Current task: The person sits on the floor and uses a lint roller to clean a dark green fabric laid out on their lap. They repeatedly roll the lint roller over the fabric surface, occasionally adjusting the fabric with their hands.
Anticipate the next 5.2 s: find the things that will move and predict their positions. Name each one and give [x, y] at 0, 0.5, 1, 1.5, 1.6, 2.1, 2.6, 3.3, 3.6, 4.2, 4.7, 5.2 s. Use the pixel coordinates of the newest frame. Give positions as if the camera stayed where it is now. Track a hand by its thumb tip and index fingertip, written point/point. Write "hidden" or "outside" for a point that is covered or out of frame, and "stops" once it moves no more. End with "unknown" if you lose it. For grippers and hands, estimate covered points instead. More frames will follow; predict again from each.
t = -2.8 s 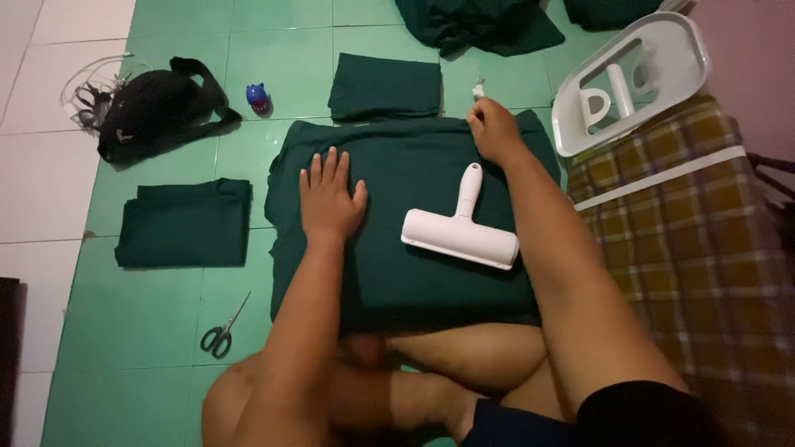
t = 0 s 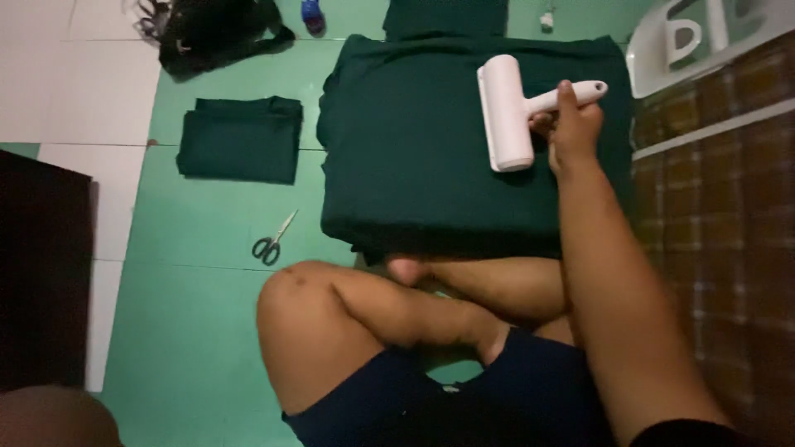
white lint roller: [518, 109] [530, 102] [521, 83] [615, 66] [553, 85] [640, 107] [482, 128] [510, 71] [622, 51] [527, 140] [534, 123] [584, 128]
right hand: [565, 84]/[561, 92] [572, 78]/[584, 87] [562, 59]/[555, 68] [665, 44]/[674, 54] [591, 60]/[596, 68] [681, 76]/[699, 85] [496, 103]/[503, 109] [546, 42]/[548, 57] [639, 18]/[667, 30] [554, 119]/[562, 124] [565, 110]/[564, 108] [606, 102]/[625, 115]

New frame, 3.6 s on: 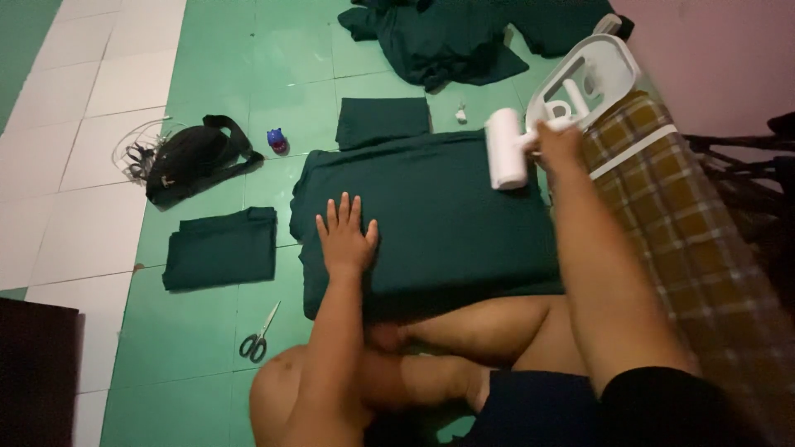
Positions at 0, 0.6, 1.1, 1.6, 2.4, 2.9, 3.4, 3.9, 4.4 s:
white lint roller: [515, 147] [464, 222] [463, 210] [506, 206] [438, 192] [490, 147] [465, 182] [469, 219] [480, 204]
left hand: [374, 224]/[358, 200] [377, 222]/[360, 200] [378, 223]/[361, 200] [377, 225]/[358, 201] [370, 227]/[354, 202] [370, 225]/[355, 201] [374, 228]/[357, 203] [370, 238]/[356, 211] [361, 246]/[348, 221]
right hand: [520, 123]/[544, 126] [481, 203]/[489, 205] [485, 197]/[485, 194] [515, 184]/[535, 191] [454, 170]/[458, 175] [506, 127]/[524, 138] [478, 164]/[487, 170] [491, 196]/[494, 201] [510, 191]/[514, 195]

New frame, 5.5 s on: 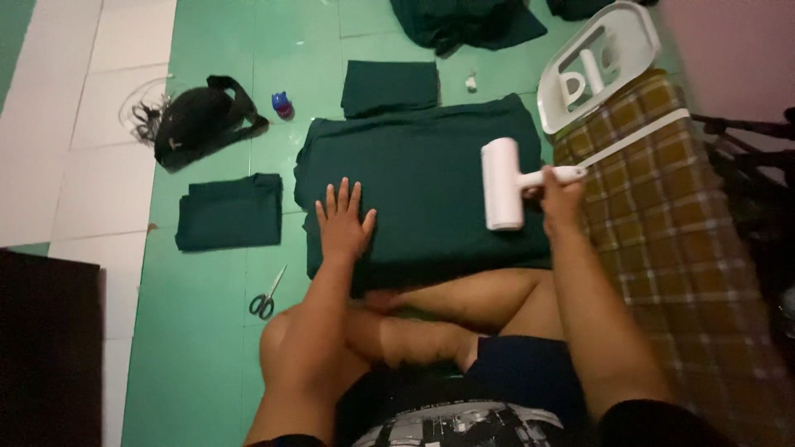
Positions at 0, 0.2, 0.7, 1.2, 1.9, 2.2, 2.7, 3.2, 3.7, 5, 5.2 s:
white lint roller: [513, 183] [521, 184] [525, 185] [533, 192] [427, 182] [520, 162] [527, 180] [569, 167] [468, 197] [536, 142] [450, 132]
left hand: [373, 213]/[357, 186] [330, 219]/[301, 207] [326, 210]/[330, 230] [333, 208]/[331, 225] [382, 195]/[363, 161] [387, 198]/[371, 170] [386, 198]/[370, 169] [386, 197]/[371, 168] [389, 198]/[374, 169] [379, 193]/[365, 165] [378, 192]/[363, 164]
right hand: [544, 166]/[560, 170] [558, 171]/[563, 176] [561, 174]/[564, 178] [569, 181]/[574, 184] [445, 163]/[448, 171] [549, 140]/[564, 149] [549, 163]/[559, 166] [613, 155]/[615, 163] [489, 181]/[492, 183] [570, 116]/[589, 128] [468, 111]/[476, 118]

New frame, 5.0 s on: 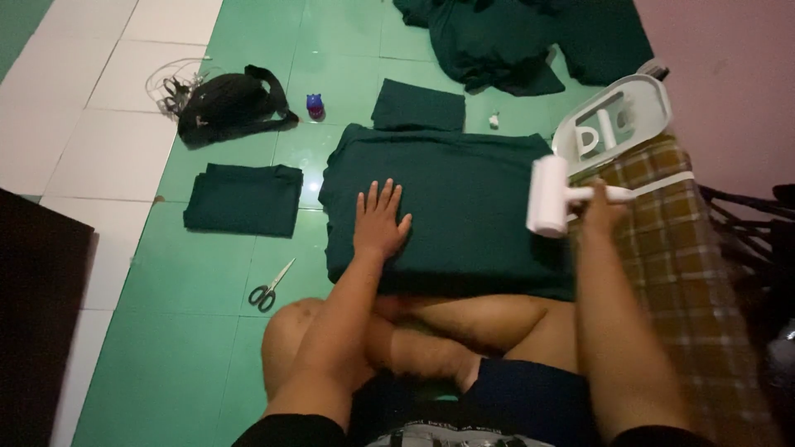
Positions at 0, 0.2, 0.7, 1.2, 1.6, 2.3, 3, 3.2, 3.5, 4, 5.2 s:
white lint roller: [559, 196] [482, 172] [554, 173] [469, 197] [531, 185] [558, 195] [552, 213] [492, 208] [492, 219] [468, 221] [548, 237]
right hand: [596, 178]/[609, 192] [504, 156]/[509, 164] [581, 155]/[589, 163] [482, 180]/[486, 186] [569, 171]/[574, 183] [587, 183]/[596, 188] [582, 190]/[586, 200] [521, 189]/[526, 191] [517, 201]/[521, 206] [495, 204]/[498, 209] [582, 226]/[587, 231]

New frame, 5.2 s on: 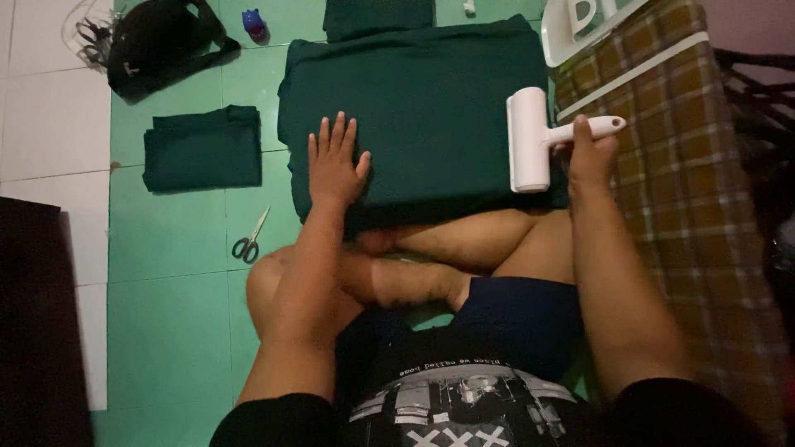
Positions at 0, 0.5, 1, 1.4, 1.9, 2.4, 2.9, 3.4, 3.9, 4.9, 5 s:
white lint roller: [540, 138] [486, 136] [466, 138] [543, 130] [464, 135] [541, 131] [545, 137] [456, 95] [559, 41] [479, 72] [456, 98]
right hand: [579, 118]/[585, 123] [514, 117]/[522, 121] [503, 117]/[498, 127] [583, 109]/[587, 114] [496, 113]/[496, 121] [589, 114]/[591, 118] [582, 116]/[593, 124] [485, 74]/[481, 84] [596, 6]/[587, 12] [515, 47]/[510, 61] [484, 73]/[483, 83]

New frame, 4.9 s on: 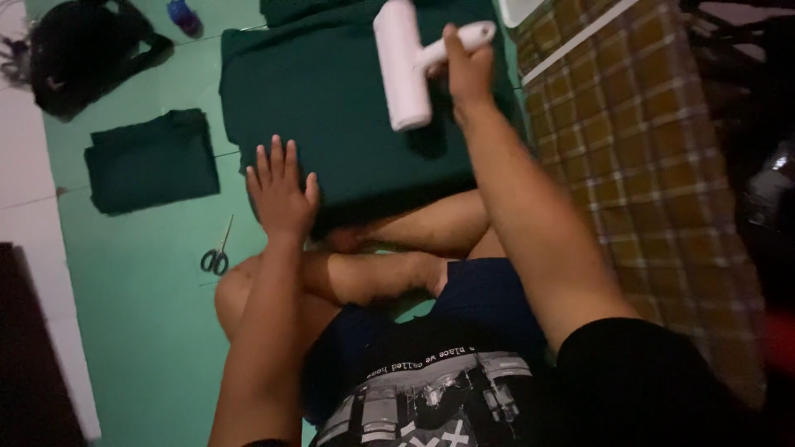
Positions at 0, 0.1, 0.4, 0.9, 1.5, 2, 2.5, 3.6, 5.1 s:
white lint roller: [415, 61] [398, 90] [478, 70] [463, 18] [395, 85] [310, 155] [297, 172] [294, 162] [287, 105]
left hand: [312, 176]/[290, 142] [312, 175]/[289, 141] [318, 174]/[294, 139] [312, 174]/[289, 140] [393, 127]/[394, 119] [321, 174]/[327, 183] [314, 196]/[318, 199] [308, 185]/[313, 187] [253, 97]/[248, 104]
right hand: [449, 28]/[448, 43] [424, 59]/[425, 69] [505, 36]/[520, 30] [487, 39]/[526, 13] [395, 146]/[391, 131] [404, 154]/[384, 117] [359, 156]/[328, 127] [393, 152]/[381, 102] [414, 111]/[420, 76]

